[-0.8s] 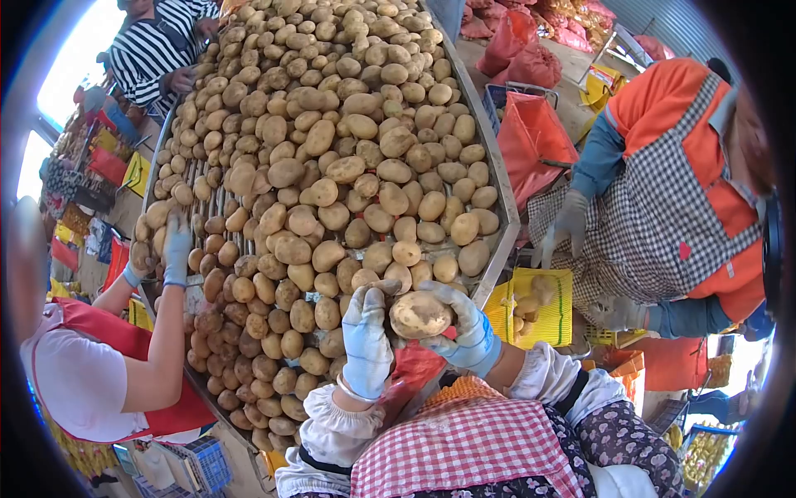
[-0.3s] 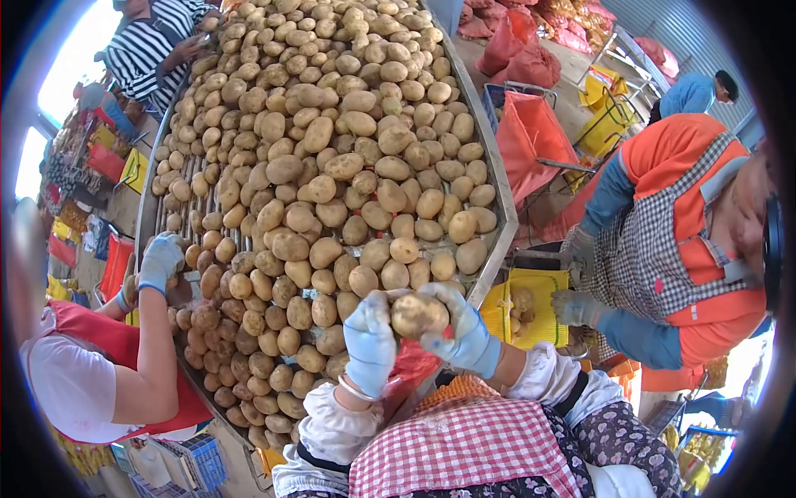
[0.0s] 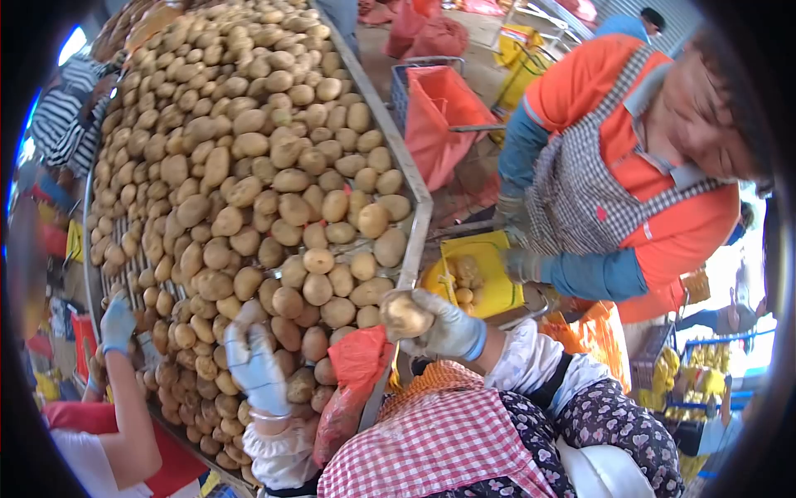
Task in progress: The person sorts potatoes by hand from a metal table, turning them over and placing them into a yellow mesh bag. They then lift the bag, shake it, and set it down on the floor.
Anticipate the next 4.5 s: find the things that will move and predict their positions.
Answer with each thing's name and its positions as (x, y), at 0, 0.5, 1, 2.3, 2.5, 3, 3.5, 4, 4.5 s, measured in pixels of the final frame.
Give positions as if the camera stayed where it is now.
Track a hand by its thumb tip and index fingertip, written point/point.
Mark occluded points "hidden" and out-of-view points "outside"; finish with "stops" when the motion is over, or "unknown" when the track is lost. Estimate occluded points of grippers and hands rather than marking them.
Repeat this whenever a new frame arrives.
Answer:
empty yellow mesh bag with green stripe: hidden (404, 315) (404, 315) (404, 315) (404, 315) (403, 326) (402, 333) (409, 334) (476, 281)
left hand: (255, 325)/(249, 308) (280, 322)/(252, 293) (254, 310)/(231, 285) stops
right hand: (425, 288)/(392, 297) (510, 287)/(506, 280) (538, 315)/(537, 308) (438, 357)/(436, 345) (398, 380)/(402, 364) (396, 364)/(399, 356) (391, 367)/(392, 351) (413, 324)/(412, 321) (551, 253)/(535, 243)

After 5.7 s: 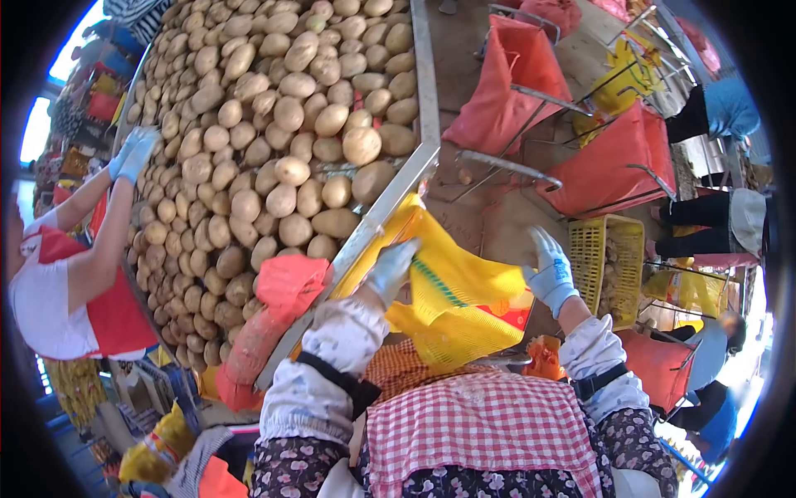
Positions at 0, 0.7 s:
empty yellow mesh bag with green stripe: (453, 296) (485, 298)
left hand: (424, 253)/(426, 250) (481, 283)/(463, 216)
right hand: (520, 271)/(527, 236) (510, 248)/(503, 232)

